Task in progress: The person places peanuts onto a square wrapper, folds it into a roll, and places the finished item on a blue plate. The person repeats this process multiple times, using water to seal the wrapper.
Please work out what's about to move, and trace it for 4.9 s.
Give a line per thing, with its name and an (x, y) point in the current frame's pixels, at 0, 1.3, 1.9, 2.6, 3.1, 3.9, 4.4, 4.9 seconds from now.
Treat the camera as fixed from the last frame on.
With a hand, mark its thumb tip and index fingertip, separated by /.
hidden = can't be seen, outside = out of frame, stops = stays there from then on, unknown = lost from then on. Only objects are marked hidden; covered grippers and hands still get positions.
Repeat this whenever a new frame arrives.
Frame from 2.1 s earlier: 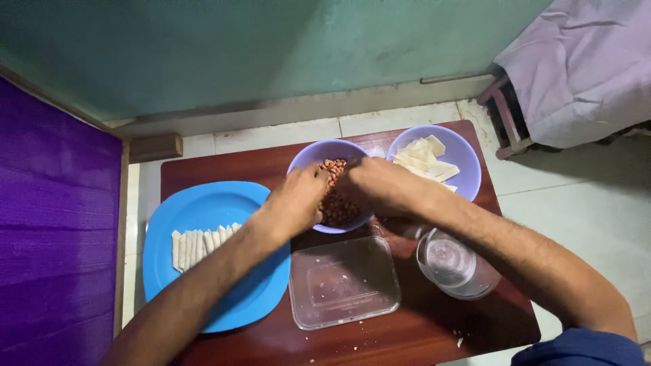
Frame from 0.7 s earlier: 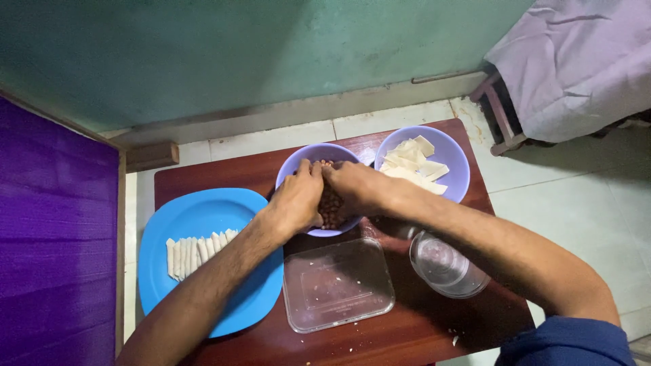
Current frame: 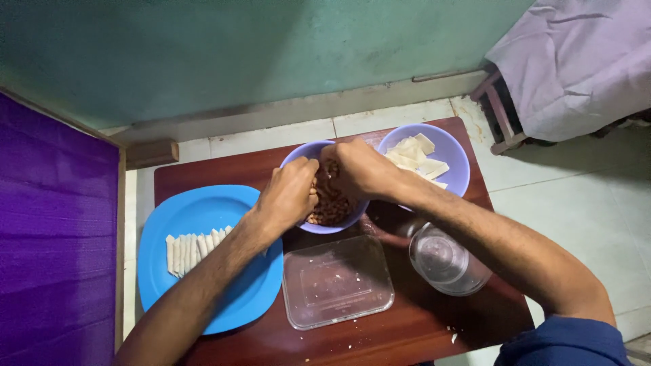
left hand: (308, 193)/(311, 178) (301, 201)/(307, 192) (302, 195)/(312, 190) (305, 198)/(321, 183) (319, 201)/(316, 183) (317, 187)/(318, 179) (358, 187)/(357, 174) (387, 181)/(392, 167)
right hand: (331, 179)/(327, 169) (333, 177)/(317, 173) (337, 171)/(324, 170) (322, 171)/(312, 160) (326, 160)/(317, 154) (355, 150)/(341, 149) (406, 196)/(408, 178) (402, 184)/(406, 171)

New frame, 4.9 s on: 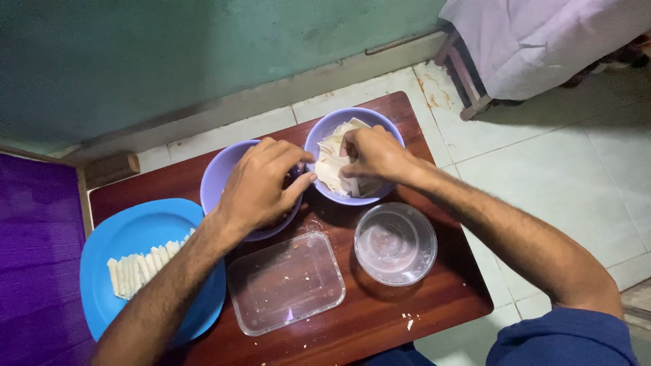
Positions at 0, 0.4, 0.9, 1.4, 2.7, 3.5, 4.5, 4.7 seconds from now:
square dough wrapper: (346, 165) (341, 149) (351, 143) (347, 141) (346, 148) (333, 162) hidden hidden
left hand: (309, 177)/(311, 161) (327, 167)/(326, 129) (347, 141)/(360, 133) (341, 128)/(350, 126) (338, 161)/(335, 109) (321, 156)/(319, 113) (314, 146)/(327, 131) (307, 146)/(324, 131)
right hand: (342, 174)/(346, 158) (360, 145)/(359, 135) (363, 144)/(354, 138) (369, 151)/(362, 148) (365, 145)/(353, 130) (379, 138)/(371, 117) (344, 163)/(340, 163) (335, 170)/(331, 166)

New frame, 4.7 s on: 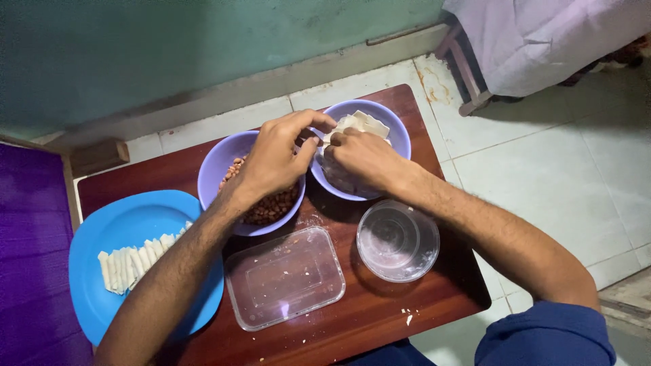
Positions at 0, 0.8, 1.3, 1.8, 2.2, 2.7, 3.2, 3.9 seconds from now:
square dough wrapper: hidden (344, 148) (356, 146) (358, 138) (377, 126) (351, 142) hidden hidden
left hand: (314, 138)/(333, 124) (331, 153)/(336, 123) (344, 143)/(350, 131) (340, 147)/(348, 112) (335, 154)/(347, 126) (324, 138)/(335, 121) (324, 151)/(332, 132) (326, 150)/(331, 139)
right hand: (339, 164)/(335, 159) (346, 145)/(338, 139) (367, 157)/(359, 131) (370, 139)/(363, 133) (385, 123)/(377, 119) (357, 147)/(346, 130) (373, 175)/(369, 176) (372, 162)/(369, 149)

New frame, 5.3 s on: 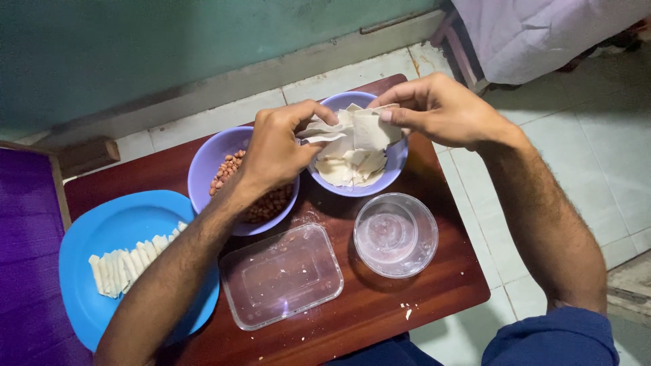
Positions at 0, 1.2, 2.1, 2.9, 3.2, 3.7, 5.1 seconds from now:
square dough wrapper: (321, 130) (311, 111) (361, 132) (329, 124) (330, 129) (331, 137) (325, 139)
left hand: (330, 141)/(340, 120) (325, 121)/(327, 98) (363, 142)/(360, 128) (324, 128)/(326, 113) (323, 129)/(326, 114) (323, 133)/(328, 118) (326, 150)/(332, 131)
right hand: (381, 114)/(365, 110) (361, 144)/(352, 133) (368, 141)/(360, 109) (358, 137)/(355, 133) (360, 129)/(359, 128) (361, 140)/(356, 133) (376, 125)/(367, 112)

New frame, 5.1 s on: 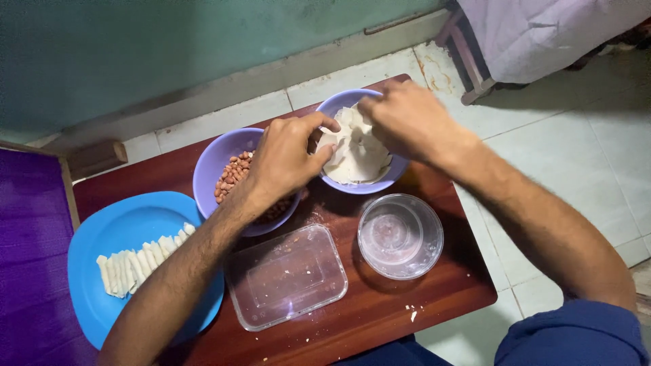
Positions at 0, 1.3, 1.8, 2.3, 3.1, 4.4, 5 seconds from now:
left hand: (330, 150)/(336, 131) (327, 148)/(331, 135) (360, 175)/(355, 150) (347, 164)/(357, 147) (336, 119)/(344, 113) (335, 120)/(340, 111) (346, 146)/(364, 119)
right hand: (380, 125)/(371, 111) (370, 169)/(354, 144) (369, 129)/(364, 106) (385, 131)/(379, 121) (367, 178)/(369, 181) (351, 157)/(347, 155) (387, 126)/(375, 125)

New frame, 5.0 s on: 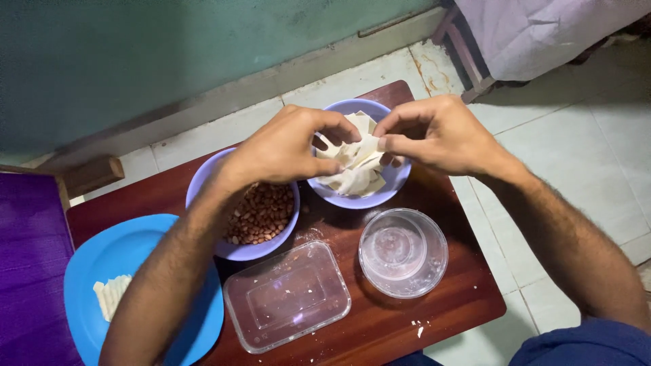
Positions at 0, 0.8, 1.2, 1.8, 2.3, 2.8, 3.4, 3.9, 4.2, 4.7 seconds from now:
square dough wrapper: (364, 150) (359, 158) (350, 196) (314, 292) (298, 352) (288, 365) outside outside (290, 350) (260, 357)
left hand: (340, 167)/(358, 138) (353, 168)/(362, 125) (350, 215)/(344, 153) (293, 287)/(291, 241) (276, 356)/(251, 334) outside/(242, 361) outside outside outside outside/(271, 351)
right hand: (382, 144)/(370, 144) (369, 169)/(365, 142) (360, 191)/(354, 179) (331, 289)/(322, 260) (297, 358)/(289, 315) (296, 355)/(296, 323) (300, 365)/(298, 345) (301, 351)/(300, 353) (306, 358)/(314, 355) outside/(290, 359)

